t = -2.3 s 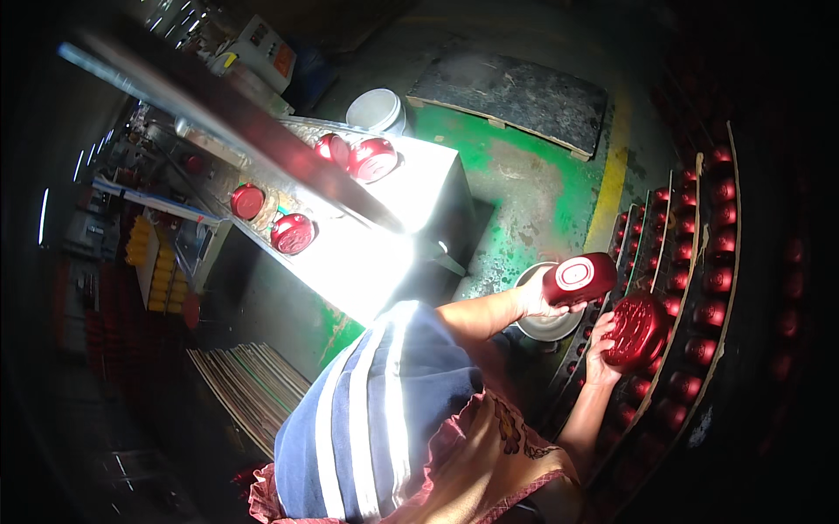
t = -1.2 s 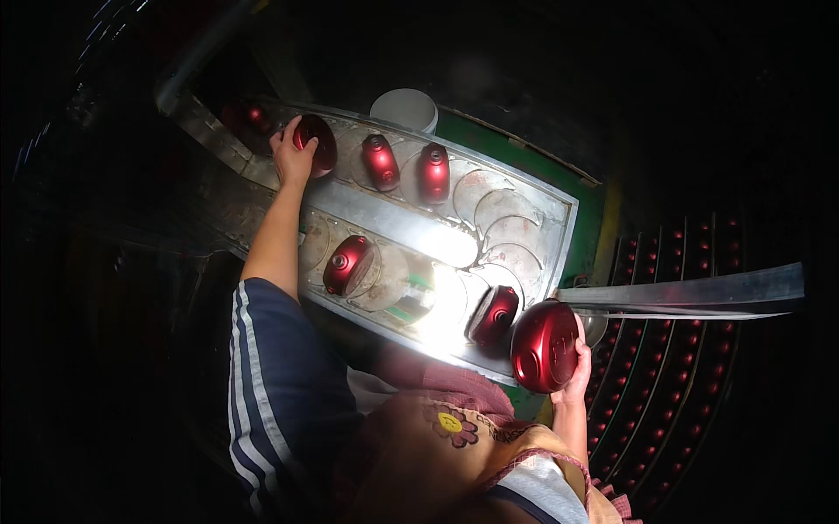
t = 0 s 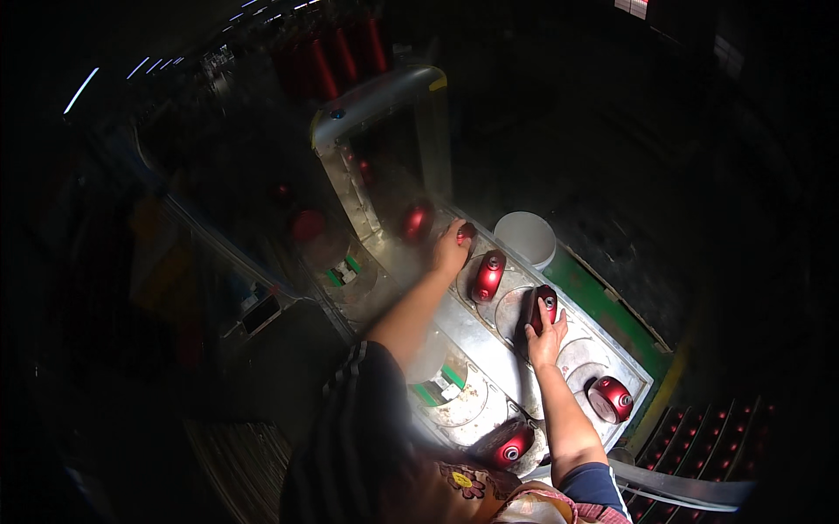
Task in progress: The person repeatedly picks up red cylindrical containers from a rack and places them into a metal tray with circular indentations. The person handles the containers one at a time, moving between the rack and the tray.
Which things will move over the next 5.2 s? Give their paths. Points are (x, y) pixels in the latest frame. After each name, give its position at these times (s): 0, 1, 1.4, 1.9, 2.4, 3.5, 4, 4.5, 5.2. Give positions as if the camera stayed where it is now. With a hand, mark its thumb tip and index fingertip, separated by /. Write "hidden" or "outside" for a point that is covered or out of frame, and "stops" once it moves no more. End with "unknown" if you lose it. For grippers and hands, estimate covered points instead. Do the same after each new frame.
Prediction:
red round flat bottle: hidden hidden hidden hidden hidden hidden hidden outside (607, 447)

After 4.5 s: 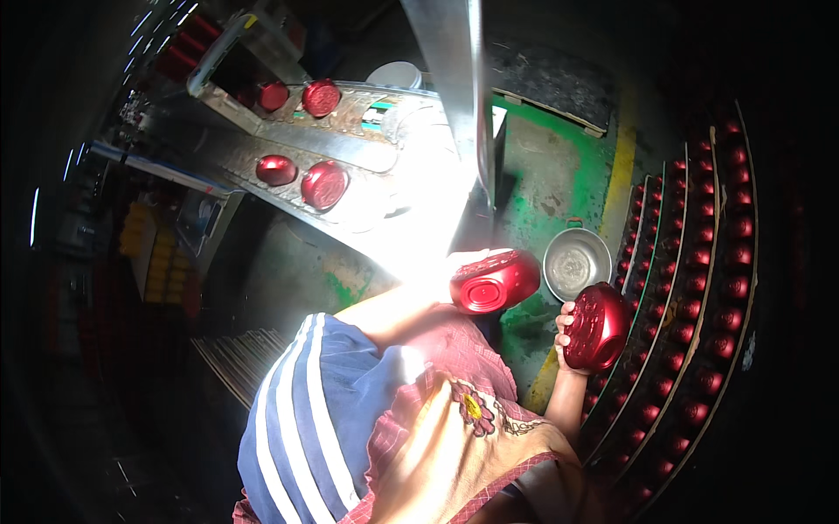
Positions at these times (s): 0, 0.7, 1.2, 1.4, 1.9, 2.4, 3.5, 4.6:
red round flat bottle: (494, 282) (205, 250) (156, 181) (174, 153) (288, 80) (276, 84) (289, 155) hidden
red round flat bottle: (596, 327) (422, 150) (415, 113) (393, 111) (347, 92) (321, 89) (390, 150) hidden
left hand: (487, 258)/(508, 260) (258, 251)/(271, 234) (209, 201)/(216, 189) (217, 179)/(226, 169) (341, 98)/(333, 81) (326, 105)/(320, 85) (546, 311)/(556, 308) unknown
right hand: (611, 325)/(589, 297) (454, 136)/(462, 125) (434, 107)/(432, 84) (414, 112)/(412, 84) (368, 109)/(375, 83) (335, 118)/(343, 90) (582, 428)/(603, 414) unknown

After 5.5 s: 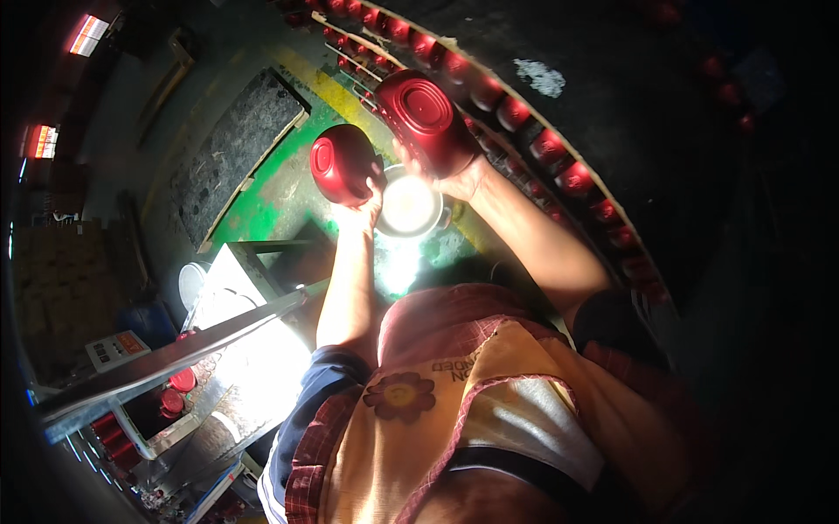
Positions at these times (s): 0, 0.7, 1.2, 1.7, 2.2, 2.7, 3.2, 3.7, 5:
red round flat bottle: (343, 164) (311, 328) (211, 410) (177, 371) (168, 407) (168, 407) hidden hidden hidden
red round flat bottle: (426, 122) (392, 244) (351, 365) (181, 373) (178, 360) (174, 394) (174, 394) hidden hidden
red round flat bottle: hidden hidden hidden hidden hidden hidden hidden (723, 61) (407, 179)
red round flat bottle: hidden hidden hidden hidden hidden hidden hidden (763, 120) (676, 166)
left hand: (327, 174)/(355, 152) (317, 299)/(334, 280) (215, 389)/(201, 385) (195, 347)/(180, 343) (244, 417)/(234, 415) (278, 391)/(273, 382) (449, 250)/(454, 234) (722, 59)/(729, 48) (367, 203)/(362, 156)
right hand: (442, 99)/(399, 111) (427, 206)/(390, 220) (374, 315)/(364, 319) (192, 348)/(179, 339) (197, 356)/(181, 351) (303, 384)/(292, 375) (652, 297)/(658, 271) (746, 118)/(755, 111) (666, 172)/(670, 115)

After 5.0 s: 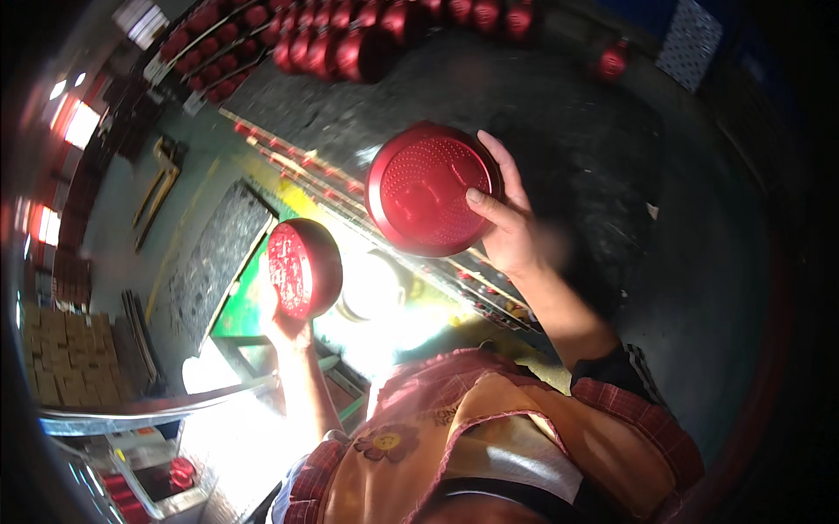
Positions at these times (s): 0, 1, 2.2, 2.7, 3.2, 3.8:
red round flat bottle: (304, 267) (289, 261) (290, 328) (289, 449) (183, 434) (179, 426)
red round flat bottle: (433, 189) (198, 218) (186, 401) (197, 494) (151, 490) (144, 439)
left hand: (269, 288)/(270, 256) (281, 265)/(299, 250) (273, 330)/(292, 311) (265, 453)/(274, 436) (183, 435)/(168, 432) (187, 430)/(173, 426)
right hand: (470, 193)/(476, 136) (327, 226)/(301, 221) (306, 320)/(310, 276) (270, 411)/(261, 377) (201, 441)/(193, 417) (187, 412)/(173, 403)

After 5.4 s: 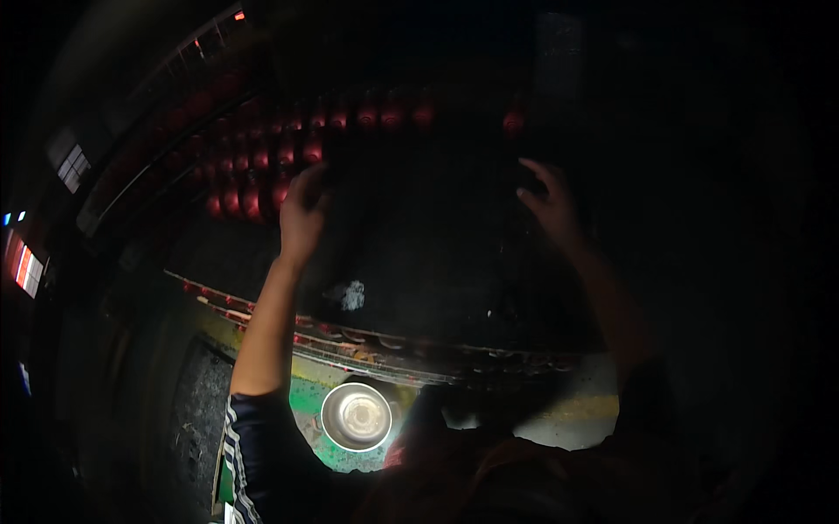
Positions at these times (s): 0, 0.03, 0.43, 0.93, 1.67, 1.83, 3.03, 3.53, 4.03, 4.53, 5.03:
red round flat bottle: (391, 115) (391, 115) (397, 112) (393, 121) (282, 402) (281, 411) (336, 521) outside outside outside hidden
red round flat bottle: (513, 121) (513, 121) (520, 117) (519, 142) (342, 351) (315, 373) (353, 514) outside outside outside outside
left hand: (325, 205)/(320, 177) (339, 175)/(335, 147) (409, 112)/(409, 93) (401, 140)/(400, 109) (277, 428)/(290, 401) (273, 422)/(286, 397) outside/(323, 509) outside outside outside outside
right hand: (517, 201)/(520, 169) (520, 180)/(524, 148) (507, 115)/(521, 99) (526, 144)/(537, 118) (369, 320)/(338, 332) (329, 347)/(302, 363) (360, 481)/(345, 457) outside outside outside outside

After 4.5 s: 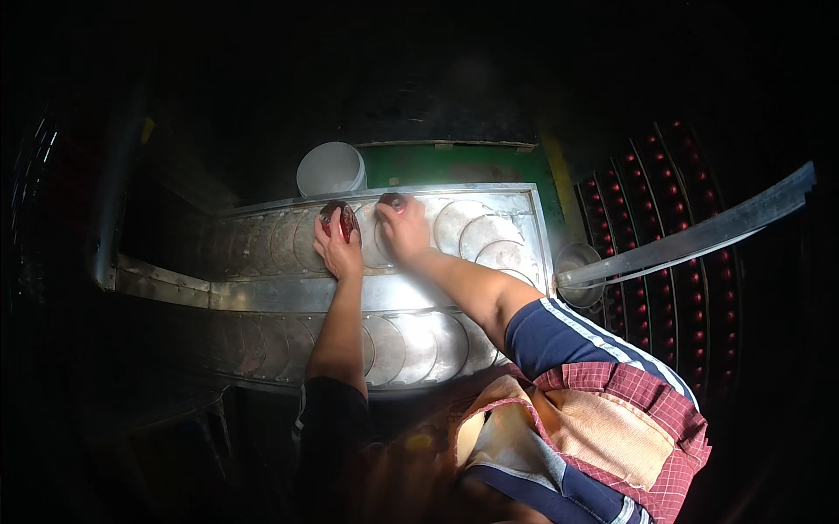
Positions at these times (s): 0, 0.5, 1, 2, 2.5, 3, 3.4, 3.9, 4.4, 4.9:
red round flat bottle: (340, 221) (363, 240) (363, 240) hidden hidden hidden hidden hidden hidden hidden
red round flat bottle: (392, 207) (376, 219) (376, 219) (376, 219) hidden hidden hidden hidden hidden hidden
red round flat bottle: (725, 145) (725, 145) (725, 145) (725, 145) (725, 145) (725, 145) (724, 170) (705, 161) (678, 220) (666, 228)
red round flat bottle: (740, 203) (740, 203) (740, 203) (740, 203) (740, 203) (740, 203) (744, 229) (724, 231) (669, 256) (645, 238)
left hand: (355, 235)/(338, 210) (463, 291)/(452, 270) (607, 303)/(608, 286) (584, 204)/(574, 195) (581, 74)/(582, 73) (726, 160)/(734, 159) (719, 174)/(728, 173) (707, 153)/(710, 170) (678, 218)/(674, 238) (666, 228)/(658, 245)
right hand: (387, 226)/(380, 206) (549, 327)/(535, 318) (691, 271)/(689, 261) (656, 131)/(654, 123) (654, 106)/(653, 100) (742, 213)/(750, 212) (737, 231)/(747, 229) (723, 236)/(726, 251) (663, 263)/(673, 263) (640, 246)/(648, 248)

